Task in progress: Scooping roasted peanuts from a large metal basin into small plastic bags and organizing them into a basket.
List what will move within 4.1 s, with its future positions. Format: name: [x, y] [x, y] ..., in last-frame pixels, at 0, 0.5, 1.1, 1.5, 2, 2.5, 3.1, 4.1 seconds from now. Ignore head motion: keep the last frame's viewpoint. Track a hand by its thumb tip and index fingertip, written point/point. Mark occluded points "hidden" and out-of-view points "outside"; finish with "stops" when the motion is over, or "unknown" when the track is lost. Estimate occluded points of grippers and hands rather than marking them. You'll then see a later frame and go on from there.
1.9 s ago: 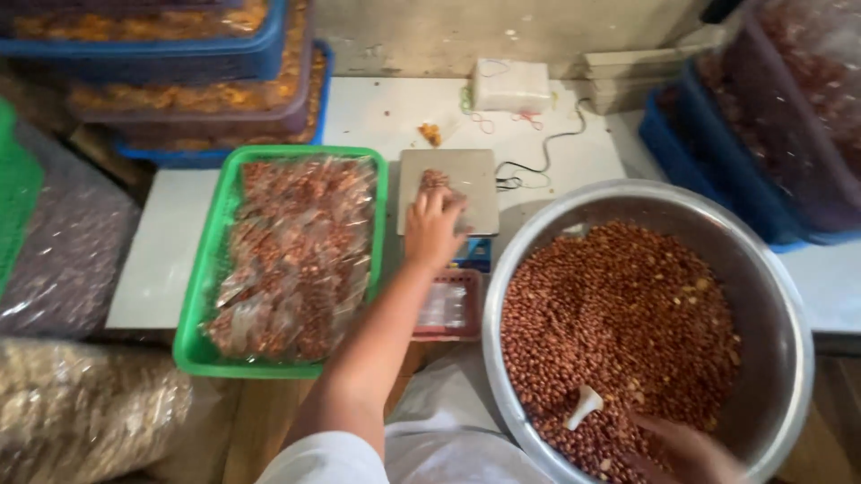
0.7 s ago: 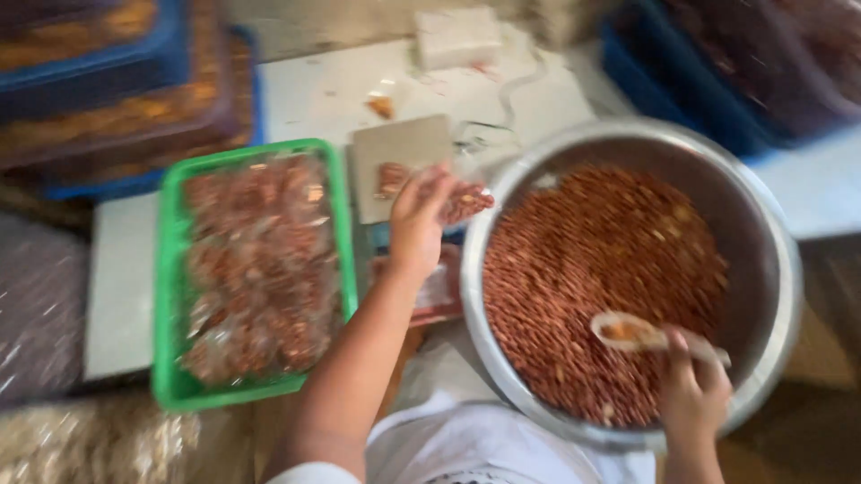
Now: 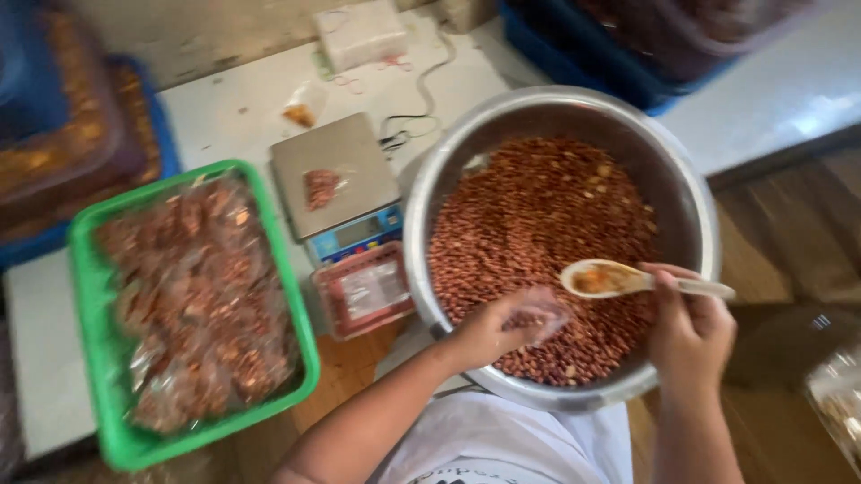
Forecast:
white plastic spoon: [632, 281] [617, 309] [609, 332] [607, 329] [610, 333] [611, 334] [609, 303] [640, 317]
small clear bag of peanuts: [535, 317] [433, 260] [333, 205] [333, 205] [333, 205] [352, 203] [472, 276] hidden
small clear bag of peanuts: [323, 187] [313, 173] [510, 307] [511, 327] [512, 330] [431, 275] [313, 195] [296, 184]
left hand: [542, 332]/[551, 301] [370, 200]/[335, 167] [505, 293]/[506, 277] [505, 292]/[529, 305] [508, 286]/[534, 303] [364, 202]/[341, 180] [488, 287]/[488, 267] [362, 201]/[319, 168]
right hand: [661, 274]/[648, 273] [639, 306]/[633, 301] [626, 333]/[616, 328] [627, 332]/[620, 326] [628, 333]/[622, 327] [630, 329]/[625, 325] [632, 299]/[620, 294] [664, 306]/[659, 304]

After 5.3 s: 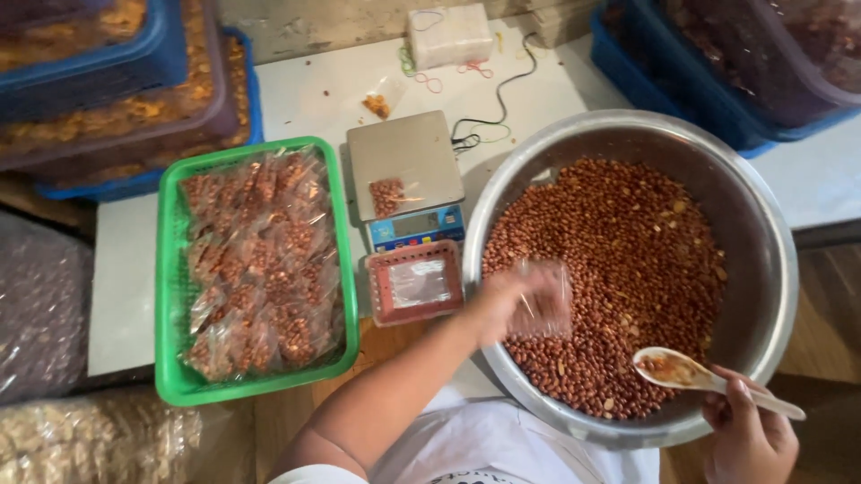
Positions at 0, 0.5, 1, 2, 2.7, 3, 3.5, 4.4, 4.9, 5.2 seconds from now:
white plastic spoon: [705, 379] [697, 370] [712, 359] [647, 334] [694, 294] [681, 284] [623, 350] [650, 323] [681, 294] [642, 290]
small clear bag of peanuts: [389, 195] [388, 195] [275, 209] hidden hidden hidden hidden hidden hidden hidden
small clear bag of peanuts: [541, 298] [371, 208] [264, 217] hidden hidden hidden hidden hidden hidden hidden
small clear bag of peanuts: hidden hidden hidden [410, 228] [576, 314] [577, 310] [417, 179] [403, 185] stops
small clear bag of peanuts: hidden hidden hidden hidden hidden hidden hidden [409, 220] [571, 313] [573, 312]
left hand: [545, 265]/[563, 282] [389, 195]/[391, 185] [320, 207]/[278, 188] [414, 235]/[421, 224] [582, 332]/[570, 321] [583, 342]/[577, 312] [433, 174]/[432, 180] [402, 234]/[418, 224] [574, 337]/[572, 319] [574, 338]/[570, 315]
right hand: [734, 376]/[724, 370] [727, 362]/[708, 355] [767, 362]/[746, 354] [678, 329]/[659, 330] [724, 295]/[702, 290] [698, 304]/[676, 298] [645, 342]/[630, 347] [678, 320]/[655, 313] [705, 294]/[680, 286] [659, 296]/[643, 284]

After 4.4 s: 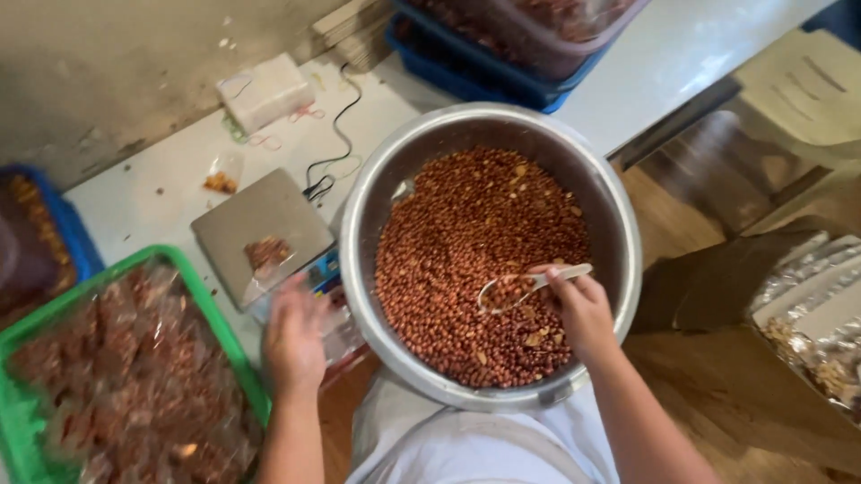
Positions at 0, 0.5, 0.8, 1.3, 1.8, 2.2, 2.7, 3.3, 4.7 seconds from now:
white plastic spoon: [530, 284] [528, 255] [498, 265] [550, 274] [525, 302] [538, 306] [545, 305] [549, 302] [560, 307]
small clear bag of peanuts: [269, 254] [269, 254] [269, 254] [277, 257] [286, 259] [407, 306] [443, 315] [283, 280] [242, 263]
small clear bag of peanuts: [280, 289] [459, 308] [464, 305] [268, 223] [226, 242] [226, 242] [226, 242] [226, 242] [451, 310]
left hand: [279, 306]/[297, 285] [474, 326]/[467, 311] [478, 325]/[468, 306] [285, 217]/[291, 216] [281, 252]/[277, 251] [404, 289]/[406, 268] [426, 296]/[448, 283] [297, 269]/[306, 262] [446, 294]/[455, 286]
right hand: [548, 271]/[530, 273] [543, 247]/[525, 248] [511, 265]/[496, 259] [569, 267]/[560, 265] [539, 294]/[527, 295] [556, 299]/[543, 298] [565, 297]/[552, 297] [567, 292]/[555, 291] [580, 299]/[568, 297]

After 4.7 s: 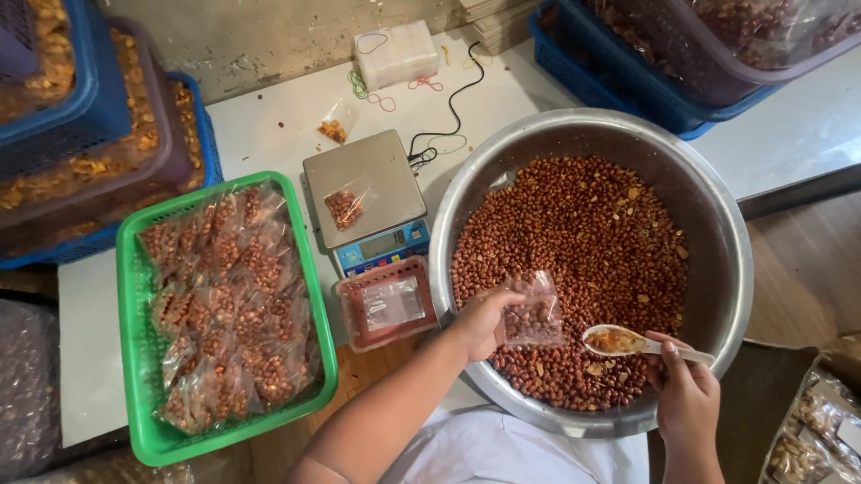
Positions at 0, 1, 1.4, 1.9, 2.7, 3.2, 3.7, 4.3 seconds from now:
white plastic spoon: [640, 346] [637, 335] [642, 318] [639, 300] [627, 339] [637, 344] [641, 347] [642, 348]
small clear bag of peanuts: [346, 207] [425, 241] [472, 262] [547, 332] [344, 205] [344, 205] [344, 205] [404, 204]
small clear bag of peanuts: [530, 312] [353, 173] [355, 172] [355, 172] [449, 209] [527, 306] [455, 242] [346, 194]
left hand: [525, 295]/[537, 290] [385, 209]/[360, 187] [470, 258]/[466, 248] [553, 344]/[562, 320] [430, 191]/[417, 181] [526, 294]/[536, 285] [459, 236]/[469, 238] [407, 195]/[386, 179]
right hand: [667, 344]/[652, 338] [666, 334]/[654, 327] [669, 317]/[649, 310] [666, 303]/[651, 295] [647, 339]/[637, 330] [658, 345]/[646, 337] [663, 344]/[651, 338] [665, 347]/[653, 338]

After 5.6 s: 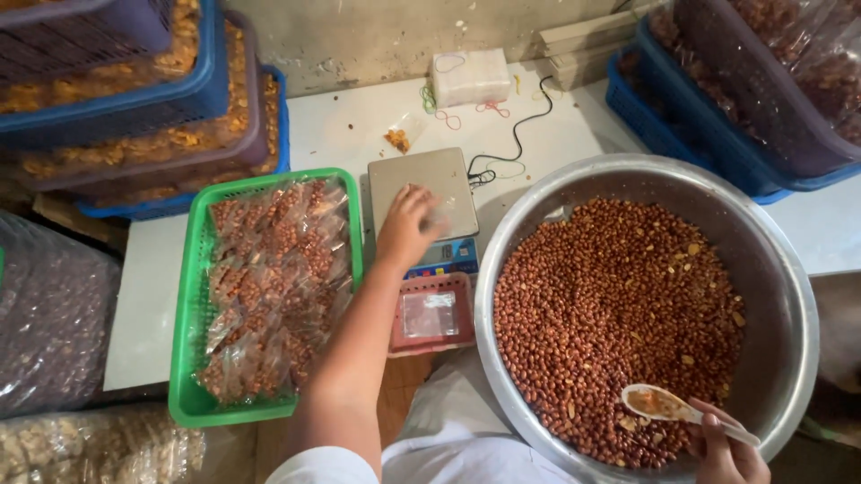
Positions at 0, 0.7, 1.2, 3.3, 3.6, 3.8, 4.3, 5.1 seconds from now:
white plastic spoon: [683, 411] [671, 382] [697, 368] hidden [651, 397] [661, 384] [669, 360] [689, 341]
small clear bag of peanuts: [433, 215] [424, 195] [599, 390] hidden hidden hidden hidden hidden
small clear bag of peanuts: hidden hidden hidden hidden hidden hidden [487, 273] [586, 351]
left hand: [449, 214]/[442, 193] [424, 187]/[423, 185] [589, 416]/[612, 368] [405, 280]/[415, 274] [428, 331]/[439, 310] [429, 309]/[431, 298] [471, 265]/[488, 248] [597, 384]/[596, 354]
right hand: [710, 411]/[700, 404] [699, 387]/[677, 376] [731, 373]/[704, 359] unknown

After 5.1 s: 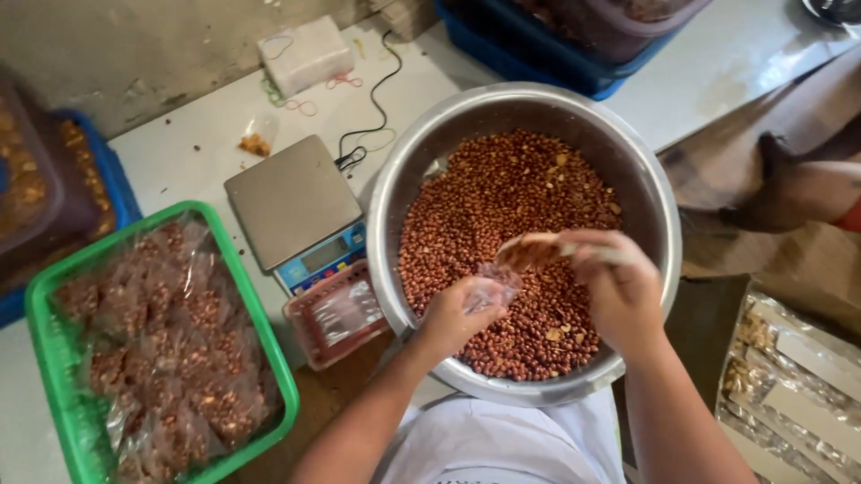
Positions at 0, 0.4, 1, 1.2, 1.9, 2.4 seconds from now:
white plastic spoon: [557, 250] [554, 234] [540, 282] [543, 278] [556, 264] [543, 246]
small clear bag of peanuts: [492, 288] [484, 276] [299, 217] stops
small clear bag of peanuts: hidden hidden hidden hidden [452, 281] [487, 280]
left hand: [508, 314]/[500, 287] [489, 292]/[491, 267] [349, 269]/[342, 260] [351, 303]/[349, 295] [466, 297]/[463, 284] [502, 302]/[494, 275]
right hand: [581, 246]/[561, 237] [567, 247]/[551, 235] [557, 273]/[544, 284] [559, 269]/[545, 271] [578, 257]/[565, 255] [565, 261]/[543, 251]

